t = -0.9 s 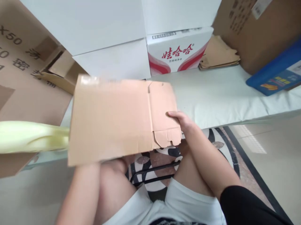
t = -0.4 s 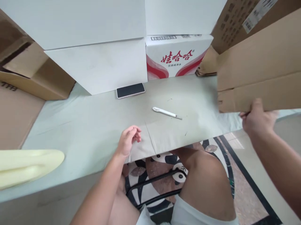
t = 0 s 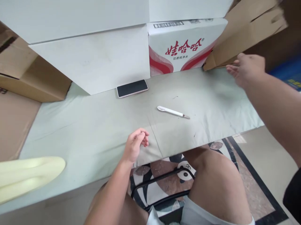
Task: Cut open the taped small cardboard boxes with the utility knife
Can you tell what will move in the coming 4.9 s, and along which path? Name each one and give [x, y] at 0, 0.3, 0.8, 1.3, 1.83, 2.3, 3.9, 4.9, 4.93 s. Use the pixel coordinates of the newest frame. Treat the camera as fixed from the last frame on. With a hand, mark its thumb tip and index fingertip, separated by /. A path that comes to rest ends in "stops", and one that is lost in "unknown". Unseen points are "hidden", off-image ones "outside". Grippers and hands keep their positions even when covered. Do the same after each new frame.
flattened brown cardboard box: [245, 58] [226, 56] stops
small taped cardboard box: [29, 72] [29, 72] [29, 72] [31, 80] [49, 97] [121, 143] [147, 140] [146, 133] [142, 132]
left hand: [146, 133]/[148, 137] [144, 137]/[147, 141] [114, 142]/[123, 145] [102, 133]/[101, 142] [63, 155]/[66, 162] [56, 161]/[52, 142] [86, 152]/[79, 138] [96, 141]/[110, 125] [90, 139]/[104, 124]

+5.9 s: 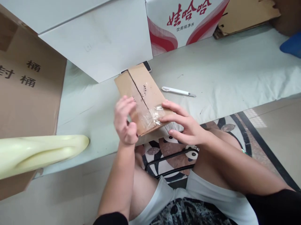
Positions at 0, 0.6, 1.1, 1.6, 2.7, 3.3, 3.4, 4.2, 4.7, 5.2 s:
small taped cardboard box: [142, 99] [144, 99] [140, 101] [135, 100] [136, 100] [136, 100] [137, 100] [137, 100] [136, 101] [139, 101]
white utility knife: [178, 91] [174, 95] [226, 78] [189, 111] [192, 108] [190, 107] [190, 107] [189, 104] [187, 105] [188, 113]
left hand: [133, 119]/[135, 104] [138, 124]/[147, 109] [138, 124]/[147, 110] [138, 125]/[146, 110] [138, 125]/[147, 110] [138, 125]/[147, 111] [138, 125]/[147, 110] [138, 125]/[147, 110] stops
right hand: [170, 130]/[161, 120] [180, 99]/[177, 96] [189, 76]/[208, 77] [155, 107]/[159, 114] [157, 105]/[158, 112] [156, 104]/[157, 111] [156, 105]/[157, 112] [156, 106]/[159, 115] [158, 109]/[161, 120] [157, 117]/[164, 127]

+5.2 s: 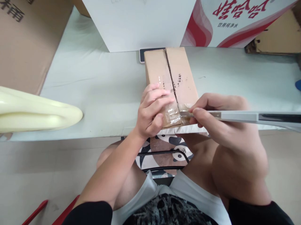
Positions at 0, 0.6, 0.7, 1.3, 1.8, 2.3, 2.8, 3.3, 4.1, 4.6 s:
small taped cardboard box: [171, 86] [174, 87] [173, 88] [174, 89] [173, 90] [177, 85] [179, 83] [182, 79] stops
white utility knife: [242, 116] [244, 119] [244, 120] [245, 121] [242, 115] [260, 110] [268, 118] [263, 116] [265, 112] [264, 124]
left hand: [163, 115]/[175, 102] [162, 116]/[175, 104] [162, 117]/[176, 104] [162, 118]/[176, 105] [162, 117]/[175, 106] [176, 128]/[186, 115] [179, 122]/[185, 115] [179, 116]/[184, 115] [175, 116]/[180, 119] [175, 113]/[181, 112]
right hand: [190, 111]/[196, 124] [191, 114]/[198, 130] [192, 115]/[199, 131] [192, 114]/[201, 132] [186, 116]/[196, 130] [193, 111]/[202, 123] [197, 108]/[205, 120] [197, 106]/[203, 117] [198, 105]/[201, 116] [198, 106]/[198, 117]

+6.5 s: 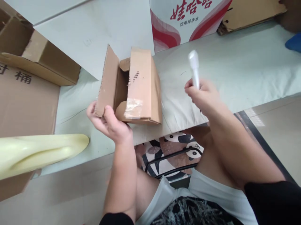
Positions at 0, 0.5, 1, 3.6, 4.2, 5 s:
small taped cardboard box: [131, 88] [147, 100] [155, 105] [163, 131] [161, 133] [161, 134]
white utility knife: [195, 70] hidden hidden [179, 81] stops
left hand: [109, 109]/[99, 104] [101, 100]/[93, 96] [111, 98]/[107, 97] [122, 108]/[119, 104] [120, 109]/[120, 108] unknown
right hand: [185, 92]/[188, 90] [190, 96]/[189, 92] [193, 77]/[189, 78] [181, 93]/[178, 93] [180, 95]/[177, 96] [180, 93]/[174, 89]

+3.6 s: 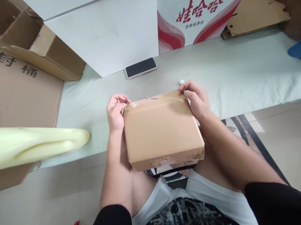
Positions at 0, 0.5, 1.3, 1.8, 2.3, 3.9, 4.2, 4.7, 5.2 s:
small taped cardboard box: [163, 130] [161, 131] [161, 133] [161, 132] [161, 133] [165, 118] [160, 118] [138, 91] [140, 92]
right hand: [183, 94]/[179, 93] [182, 96]/[179, 96] [182, 93]/[176, 89] [181, 93]/[177, 91] [180, 93]/[176, 91] [199, 78]/[202, 95] [194, 79]/[195, 92] [175, 96]/[174, 82] [181, 91]/[178, 83]

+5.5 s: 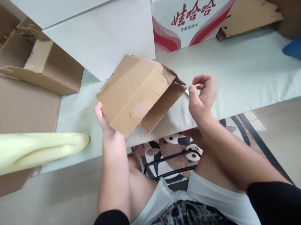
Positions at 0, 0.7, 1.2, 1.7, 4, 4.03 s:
small taped cardboard box: [139, 96] [147, 92] [138, 105] [141, 108] outside outside
left hand: [100, 100]/[110, 96] [111, 103]/[125, 93] [101, 104]/[118, 92] [108, 108]/[125, 92] [125, 104]/[131, 107] [124, 105]/[130, 107]
right hand: [189, 88]/[188, 83] [151, 121]/[153, 121] [159, 130]/[164, 135] [156, 113]/[154, 97] unknown

